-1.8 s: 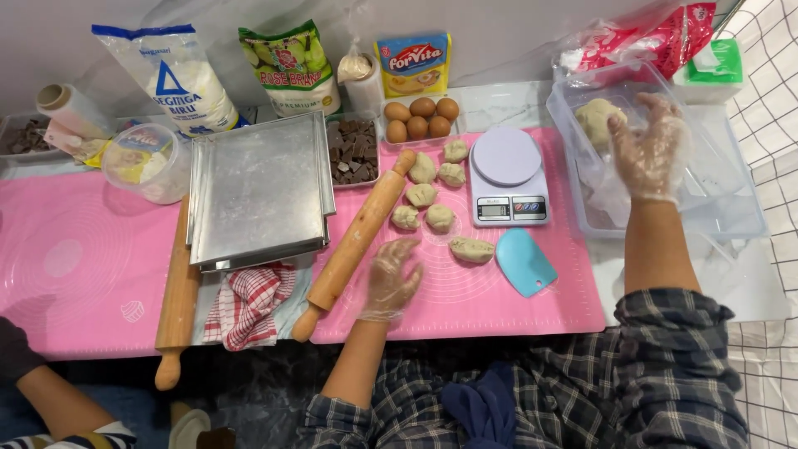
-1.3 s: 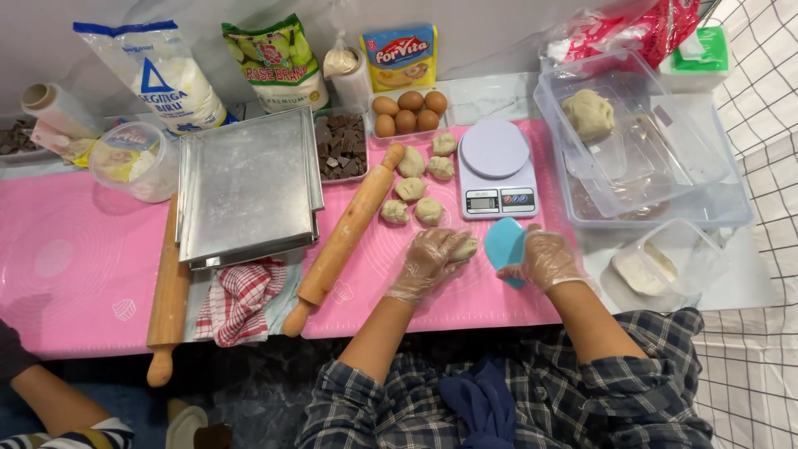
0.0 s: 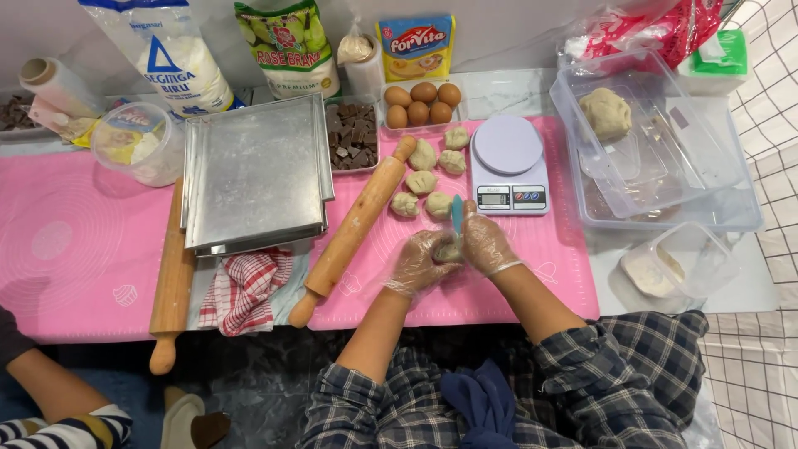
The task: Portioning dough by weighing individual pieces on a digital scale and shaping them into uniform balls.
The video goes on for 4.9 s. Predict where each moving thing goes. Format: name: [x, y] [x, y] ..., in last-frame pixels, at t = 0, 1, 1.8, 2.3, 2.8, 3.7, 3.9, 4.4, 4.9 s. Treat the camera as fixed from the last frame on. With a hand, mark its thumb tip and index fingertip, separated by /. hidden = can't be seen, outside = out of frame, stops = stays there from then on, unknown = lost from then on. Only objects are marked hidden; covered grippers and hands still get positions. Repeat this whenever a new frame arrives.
blue dough scraper: [458, 216] [534, 257] [539, 261] [539, 261] [539, 261] [539, 261] [539, 261] [526, 260] [528, 256]
small dough ball: [446, 251] [452, 255] [523, 158] [505, 141] [508, 143] [506, 141] [505, 145] [448, 252] [453, 251]
left hand: [465, 270]/[457, 243] [469, 278]/[459, 231] [407, 226]/[405, 218] [410, 226]/[404, 216] [382, 209]/[394, 187] [411, 228]/[406, 219] [414, 230]/[408, 221] [467, 274]/[441, 239] [456, 269]/[452, 240]
right hand: [460, 234]/[467, 204] [536, 249]/[547, 227] [515, 172]/[525, 152] [518, 137]/[523, 123] [609, 154]/[611, 140] [506, 154]/[512, 120] [495, 166]/[503, 131] [507, 244]/[527, 226] [522, 267]/[550, 239]

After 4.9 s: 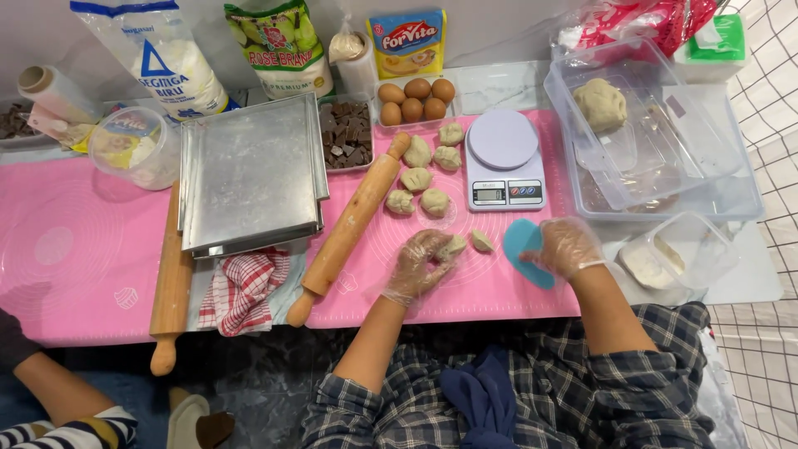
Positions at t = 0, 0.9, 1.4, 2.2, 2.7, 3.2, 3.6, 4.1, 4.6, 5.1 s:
blue dough scraper: [526, 251] [447, 225] [459, 241] [541, 245] stops
small dough ball: [450, 247] [443, 250] [441, 250] [441, 253] [442, 257] [514, 135] stops
left hand: [455, 264]/[450, 236] [457, 266]/[450, 243] [452, 265]/[443, 241] [451, 268]/[441, 247] [399, 227]/[397, 211] [389, 216]/[393, 210] [387, 219]/[391, 212] [389, 223]/[388, 215] [389, 222]/[389, 216] [387, 216]/[390, 215]
right hand: [520, 261]/[548, 234] [455, 232]/[456, 222] [463, 239]/[466, 229] [465, 255]/[455, 242] [446, 274]/[443, 245] [511, 144]/[523, 121] [529, 135]/[527, 118] [606, 161]/[607, 146] [601, 163]/[603, 147] [492, 223]/[497, 207]

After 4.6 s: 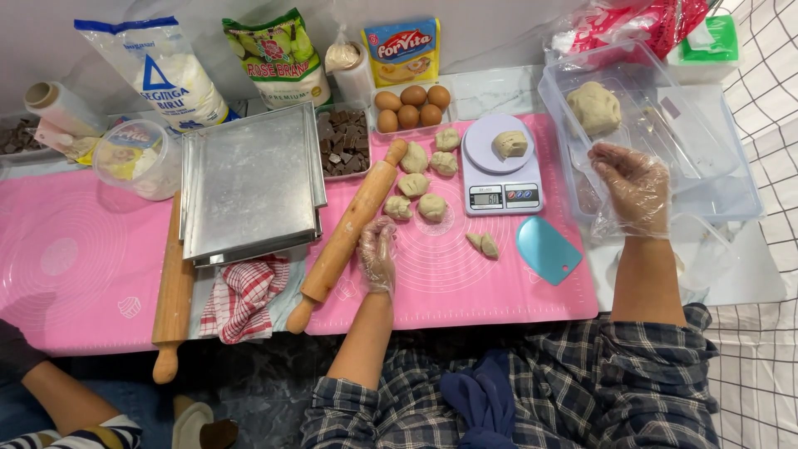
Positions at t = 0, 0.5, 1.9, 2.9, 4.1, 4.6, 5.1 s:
small dough ball: [509, 145] [509, 145] [509, 145] [506, 141] [442, 181] stops
right hand: [596, 165]/[598, 149] [490, 227]/[494, 211] outside/[736, 86] [496, 149]/[502, 116] [469, 136]/[465, 122] [532, 226]/[520, 200] [512, 225]/[511, 202]

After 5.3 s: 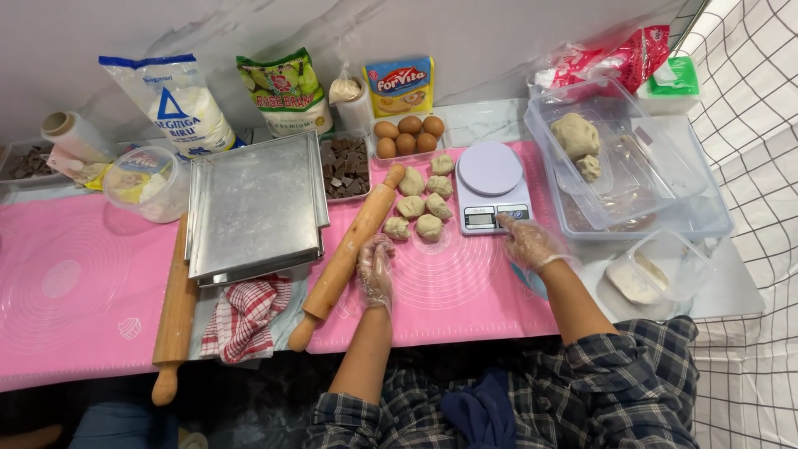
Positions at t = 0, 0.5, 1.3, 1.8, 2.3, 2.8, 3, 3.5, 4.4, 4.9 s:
digital kitchen scale: [493, 187] [492, 184] [499, 160] [501, 127] [489, 132] stops
left hand: [381, 242]/[386, 238] [380, 238]/[386, 237] [382, 240]/[387, 237] [382, 238]/[384, 236] [387, 236]/[380, 228] [407, 245]/[401, 232] [415, 243]/[408, 230] [446, 266]/[451, 254] [509, 352]/[503, 345] [504, 386]/[522, 358]
right hand: [499, 241]/[499, 225] [501, 221]/[497, 227] [493, 189]/[498, 195] [488, 146]/[498, 166] [480, 178]/[483, 169] [476, 176]/[468, 169] [512, 113]/[513, 110] [508, 135]/[509, 136] [498, 141]/[498, 141] [534, 122]/[538, 128]

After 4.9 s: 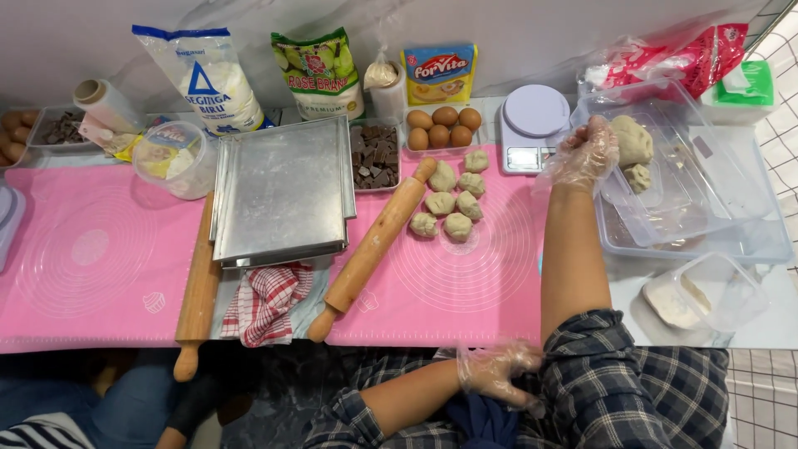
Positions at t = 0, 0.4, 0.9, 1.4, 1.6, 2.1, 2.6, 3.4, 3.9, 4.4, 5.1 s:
small dough ball: [469, 206] [469, 206] [469, 206] [469, 206] [469, 206] [474, 203] [559, 192] stops
small dough ball: [458, 227] [458, 227] [458, 227] [458, 227] [458, 227] [458, 227] [458, 227] [524, 190] stops
small dough ball: [424, 224] [424, 224] [424, 224] [424, 224] [424, 224] [424, 224] [424, 224] [424, 224] [457, 218] [530, 188] [499, 190]
left hand: [536, 404]/[555, 375] [529, 415]/[530, 404] [535, 431]/[550, 416] [484, 329]/[500, 311] [434, 269]/[443, 258] [427, 254]/[425, 237] [427, 254]/[416, 224] [422, 254]/[418, 226] [413, 243]/[412, 235] [417, 241]/[416, 234] [424, 244]/[422, 236]
right hand: [590, 121]/[595, 128] [514, 154]/[510, 161] [558, 111]/[558, 109] [462, 228]/[449, 216] [455, 236]/[449, 220] [473, 224]/[458, 206] [529, 208]/[548, 186] [493, 199]/[498, 185] [450, 214]/[447, 204] [517, 174]/[507, 192] [717, 303]/[698, 305]

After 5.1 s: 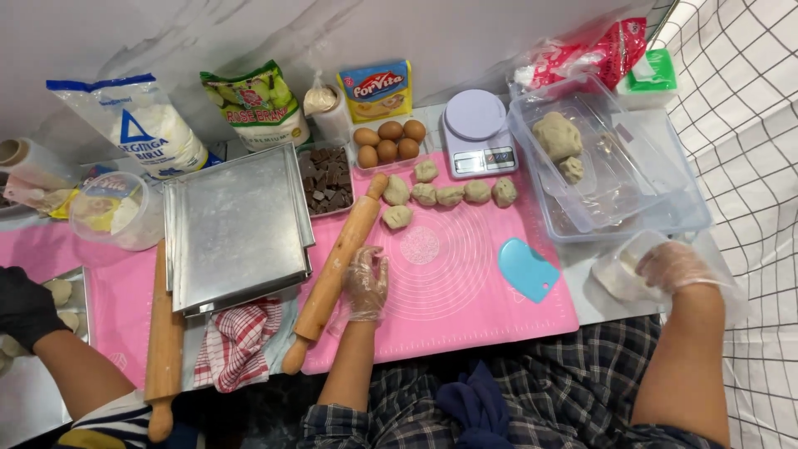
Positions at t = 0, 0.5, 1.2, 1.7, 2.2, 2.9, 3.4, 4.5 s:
small dough ball: [450, 196] [450, 196] [450, 196] [450, 196] [450, 196] [450, 196] [450, 196] [495, 217]
left hand: [384, 257]/[381, 249] [382, 256]/[381, 249] [384, 258]/[381, 249] [386, 257]/[384, 249] [398, 266]/[393, 252] [398, 264]/[397, 243] [404, 265]/[400, 238] [406, 265]/[397, 240]
right hand: [656, 271]/[642, 273] [640, 266]/[641, 270] [526, 235]/[526, 229] [451, 280]/[440, 252] [452, 304]/[450, 261] [422, 297]/[418, 263] [428, 307]/[422, 269] [496, 193]/[494, 200]

